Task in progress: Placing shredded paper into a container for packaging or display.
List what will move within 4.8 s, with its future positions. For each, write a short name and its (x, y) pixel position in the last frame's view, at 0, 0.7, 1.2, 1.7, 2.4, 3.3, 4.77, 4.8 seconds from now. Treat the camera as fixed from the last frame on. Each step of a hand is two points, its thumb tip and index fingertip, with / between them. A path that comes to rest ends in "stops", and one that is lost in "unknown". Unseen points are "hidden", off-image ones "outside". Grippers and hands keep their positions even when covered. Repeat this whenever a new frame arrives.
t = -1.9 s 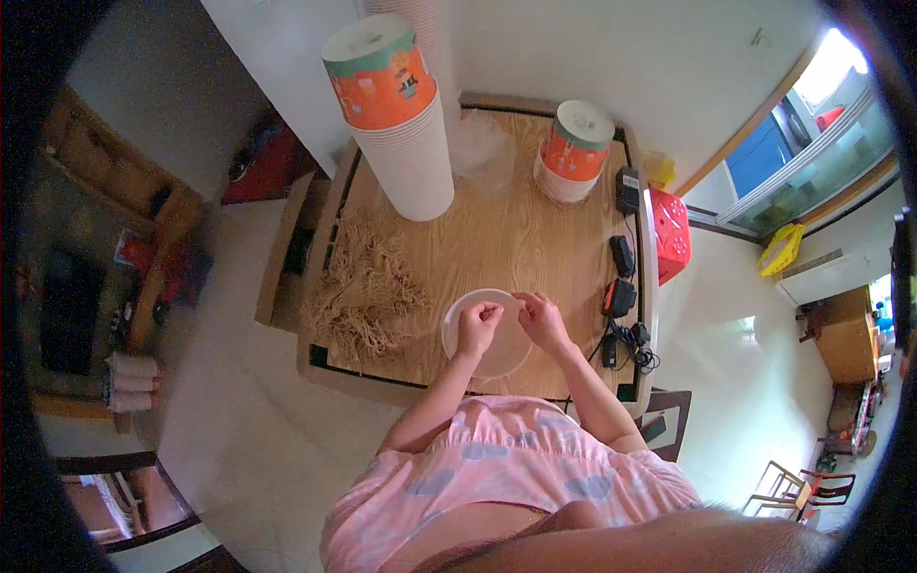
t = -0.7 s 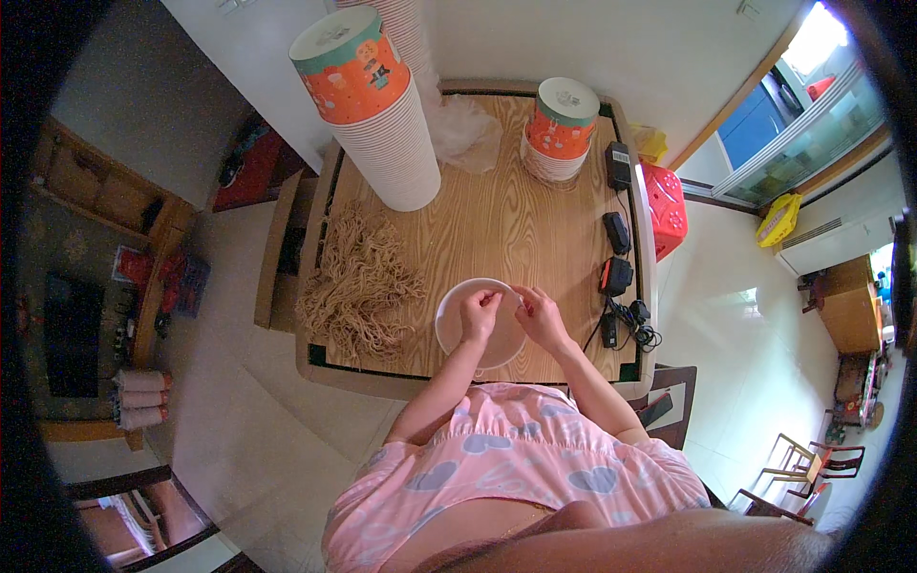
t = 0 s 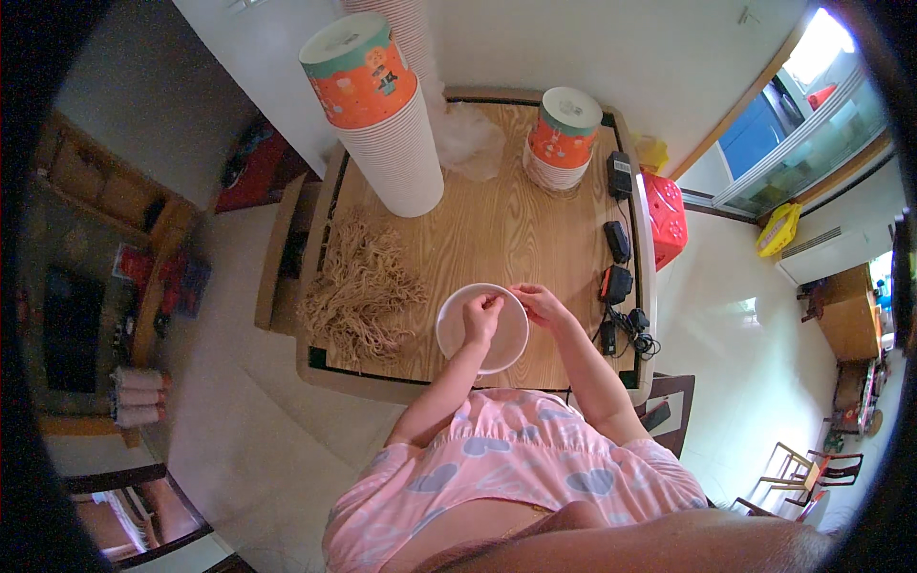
orange paper bucket with white interior: (483, 329) (485, 333) (520, 354) stops
right hand: (513, 289)/(506, 292) (510, 282)/(515, 275) (512, 319)/(516, 305) (505, 326)/(504, 313) (518, 303)/(518, 301) stops

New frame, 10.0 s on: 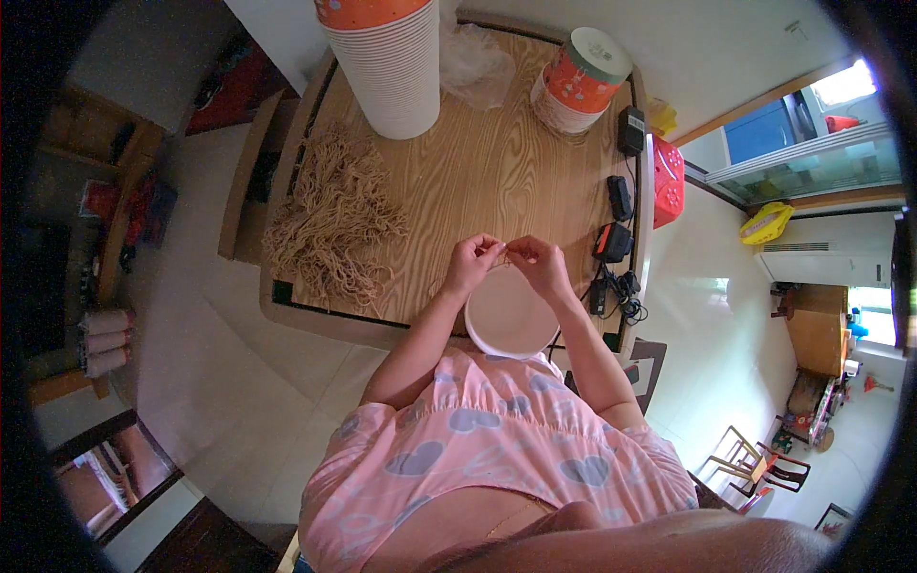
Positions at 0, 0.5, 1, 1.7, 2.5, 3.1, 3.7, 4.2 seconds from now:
left hand: (500, 245)/(498, 249) (503, 250)/(500, 251) (500, 253)/(495, 253) (499, 261)/(494, 260) (503, 244)/(500, 245) (509, 261)/(503, 258) (509, 261)/(501, 258) (507, 247)/(504, 250)

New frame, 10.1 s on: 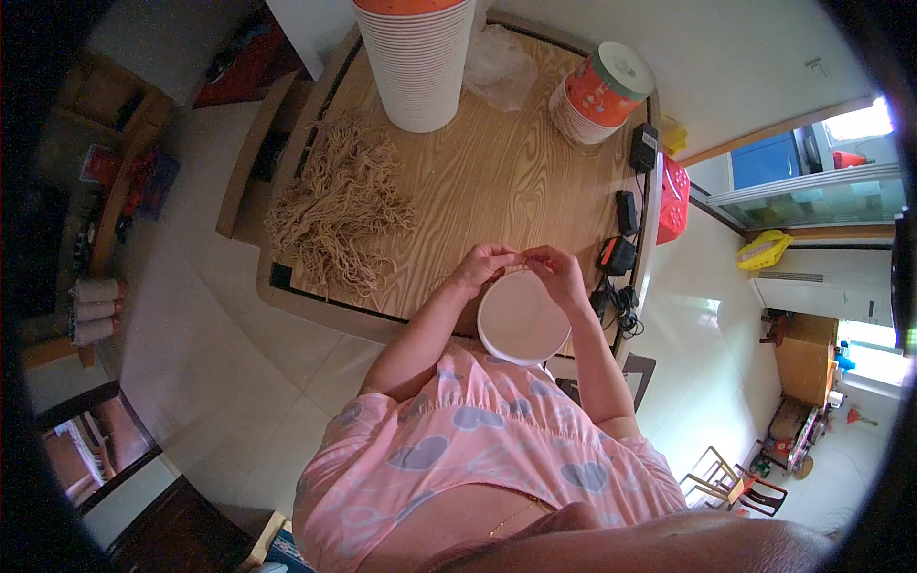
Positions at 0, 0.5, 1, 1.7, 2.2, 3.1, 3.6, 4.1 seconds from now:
piece of brown twine: (521, 264) (524, 261) (528, 260) (522, 257) (519, 261) (519, 261) (518, 258) (526, 245)
left hand: (516, 258)/(518, 259) (520, 256)/(521, 254) (527, 261)/(524, 254) (520, 252)/(518, 249) (515, 251)/(516, 249) (514, 252)/(516, 253) (518, 249)/(519, 249) (526, 237)/(522, 236)

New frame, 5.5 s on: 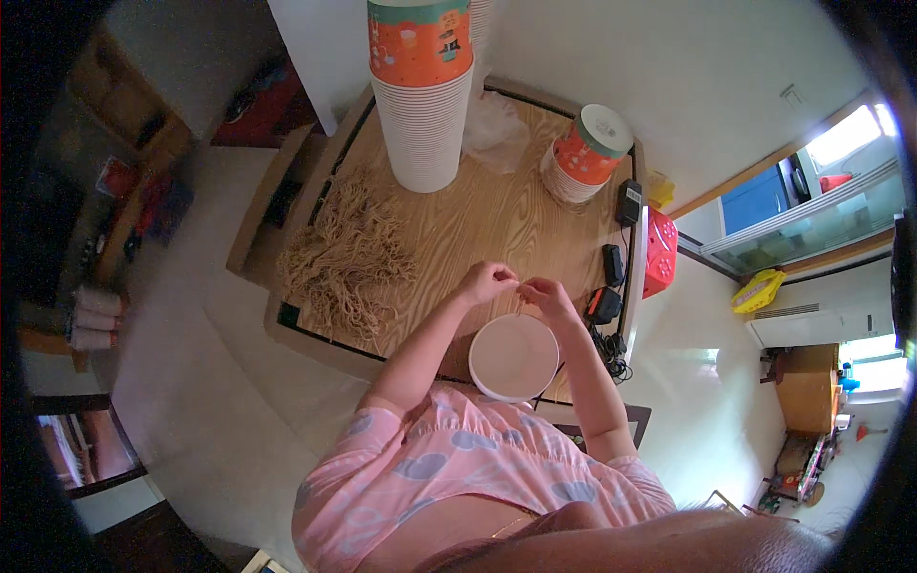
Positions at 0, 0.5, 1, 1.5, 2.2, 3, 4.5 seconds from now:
orange paper bucket with white interior: (513, 357) (513, 357) (512, 358) (509, 361) (493, 349) stops
piece of brown twine: (517, 295) (507, 287) (512, 307) (513, 305) (514, 295) (512, 293) (511, 325)
left hand: (516, 283)/(514, 281) (505, 264)/(501, 265) (507, 304)/(507, 299) (509, 299)/(514, 294) (510, 288)/(507, 285) (508, 285)/(504, 283) (507, 318)/(511, 315)
right hand: (523, 287)/(520, 292) (514, 301)/(514, 307) (517, 308)/(518, 315) (515, 309)/(516, 313) (519, 303)/(516, 311) (513, 302)/(512, 308) (516, 326)/(517, 329)

